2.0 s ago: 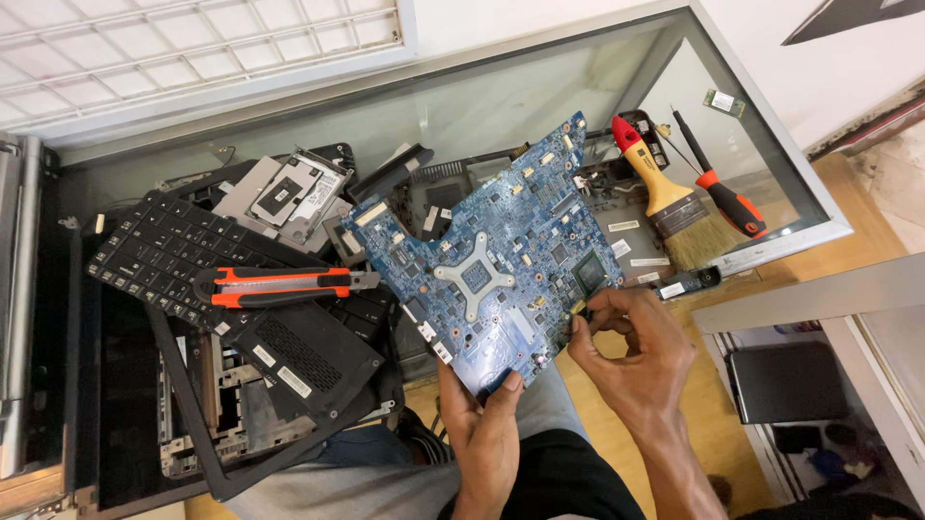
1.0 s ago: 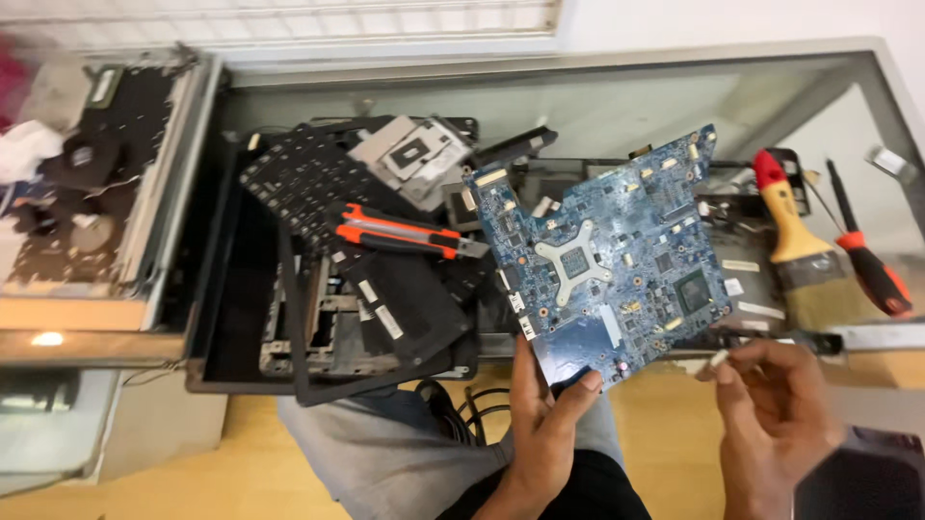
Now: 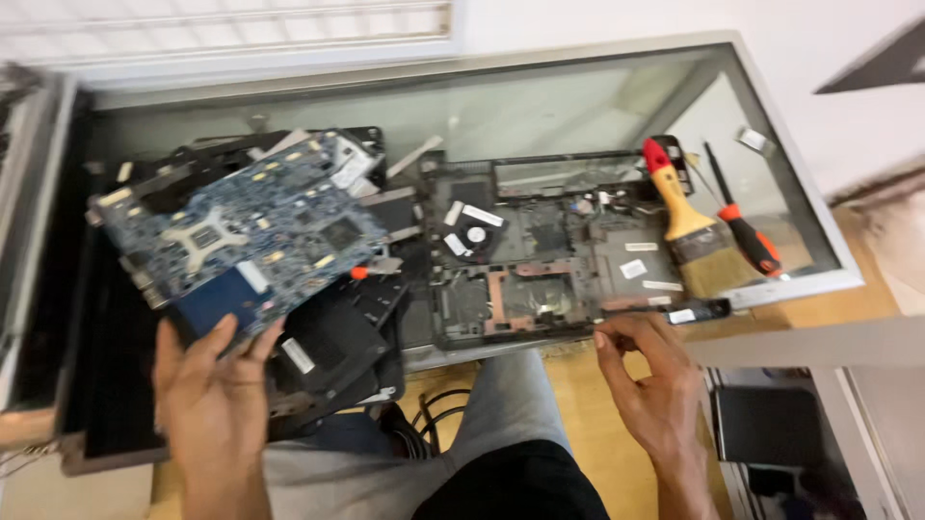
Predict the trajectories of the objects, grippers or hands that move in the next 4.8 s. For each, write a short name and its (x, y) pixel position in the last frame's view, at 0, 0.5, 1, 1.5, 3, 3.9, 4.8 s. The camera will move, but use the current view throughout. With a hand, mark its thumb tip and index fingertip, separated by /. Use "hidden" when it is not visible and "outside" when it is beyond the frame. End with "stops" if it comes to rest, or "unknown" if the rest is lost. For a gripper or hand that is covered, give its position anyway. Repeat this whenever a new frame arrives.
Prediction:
blue laptop motherboard: (243, 234) (250, 237) (239, 238) (240, 229) (240, 234) (217, 212) (219, 220)
black vented laptop cover panel: (325, 344) (325, 344) (325, 344) (325, 344) (321, 340) (295, 288) (307, 300)
orange and black utility knife: (361, 270) (361, 270) (361, 270) (361, 270) (361, 270) (334, 245) (346, 245)
left hand: (229, 328)/(188, 307) (228, 314)/(226, 312) (211, 318)/(155, 301) (211, 309)/(203, 328) (205, 280)/(202, 262) (167, 253)/(191, 232) (194, 264)/(198, 254)
right hand: (601, 335)/(599, 336) (481, 419)/(479, 429) (460, 448)/(455, 455) (507, 417)/(501, 412) (322, 245)/(342, 193) (303, 213)/(327, 181) (272, 239)/(307, 190)

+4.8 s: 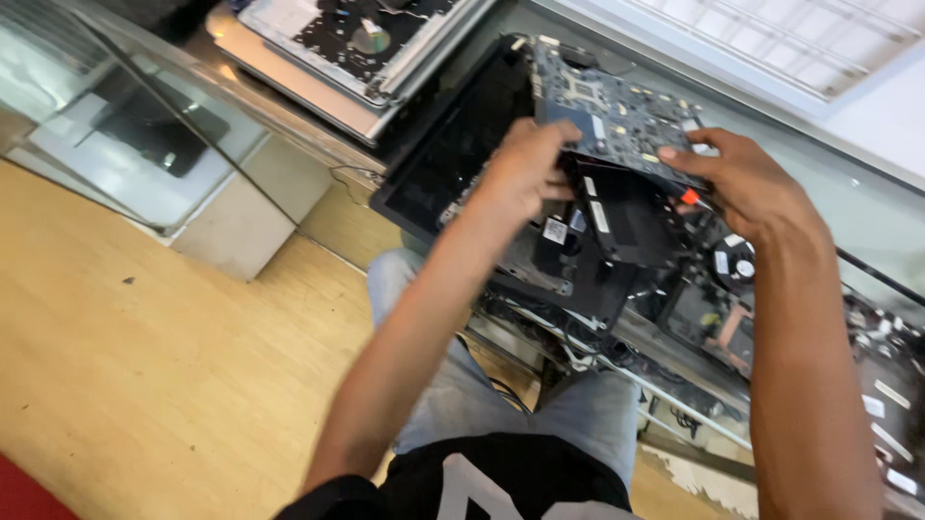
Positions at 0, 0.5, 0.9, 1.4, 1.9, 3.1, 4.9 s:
blue laptop motherboard: (619, 116) (607, 125) (610, 125) (606, 130) (608, 137) outside (499, 3)
black laptop keyboard: hidden hidden hidden hidden hidden (646, 120) (520, 178)
black vented laptop cover panel: (629, 214) (629, 235) (626, 243) (622, 242) (612, 255) (568, 108) (461, 166)
orange and black utility knife: (689, 196) (691, 207) (688, 213) (688, 215) (685, 232) (724, 64) (568, 113)
silver optical drive: (680, 141) (680, 141) (680, 141) (680, 141) (680, 141) (680, 141) (571, 89)
left hand: (578, 133)/(569, 130) (557, 162)/(549, 150) (560, 162)/(551, 148) (564, 167)/(567, 168) (557, 178)/(549, 201) outside outside/(378, 11)
right hand: (659, 154)/(682, 139) (645, 159)/(690, 132) (646, 165)/(691, 133) (645, 166)/(682, 136) (649, 188)/(699, 136) (872, 63)/(819, 11) (548, 122)/(628, 58)

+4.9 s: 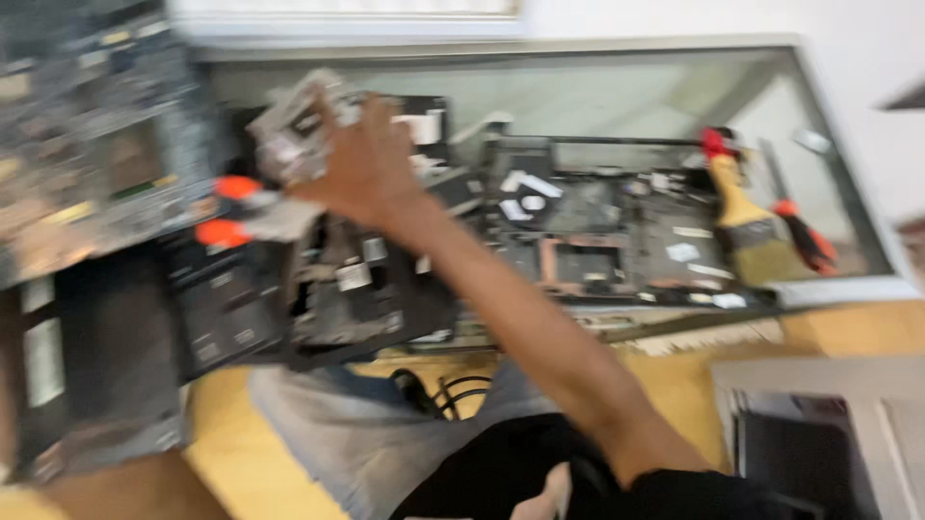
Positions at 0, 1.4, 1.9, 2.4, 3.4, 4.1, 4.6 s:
blue laptop motherboard: (94, 137) (74, 256) (159, 203) (196, 202) (258, 201) (408, 181) (534, 169)
black laptop keyboard: (224, 296) (267, 334) (288, 345) (314, 334) (358, 316) (490, 321) (598, 305)
black vented laptop cover panel: (94, 361) (148, 420) (183, 413) (230, 394) (306, 362) (423, 349) (527, 324)
orange and black utility knife: (228, 211) (287, 260) (303, 272) (324, 266) (360, 258) (516, 276) (642, 266)
silver optical drive: (303, 133) (351, 204) (351, 219) (473, 196) stops
left hand: outside outside (71, 318)/(53, 278) unknown
right hand: (283, 187)/(323, 86) (324, 275)/(339, 170) (380, 274)/(385, 203) (676, 333)/(670, 318) (709, 369)/(693, 363) (748, 249)/(789, 207) (752, 243)/(716, 231)

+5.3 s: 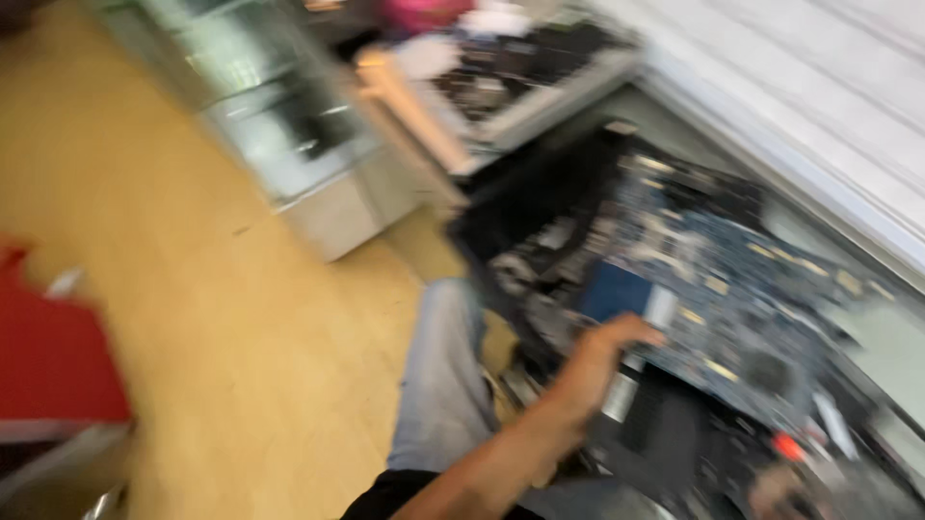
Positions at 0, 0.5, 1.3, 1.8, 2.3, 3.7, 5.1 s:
blue laptop motherboard: (715, 296) (631, 277) (510, 249) (507, 247) (491, 232) (377, 199) (496, 195)
black laptop keyboard: (708, 188) (630, 170) (516, 145) (505, 140) (511, 141) (401, 113) (536, 133)
black vented laptop cover panel: (658, 441) (589, 422) (483, 393) (474, 376) (456, 361) (330, 325) (434, 319)
orange and black utility knife: (788, 448) (708, 409) (599, 357) (584, 345) (568, 333) (442, 298) (521, 313)
silver optical drive: (641, 285) (641, 285) (641, 285) (641, 285) (641, 285) (538, 219) (599, 245)

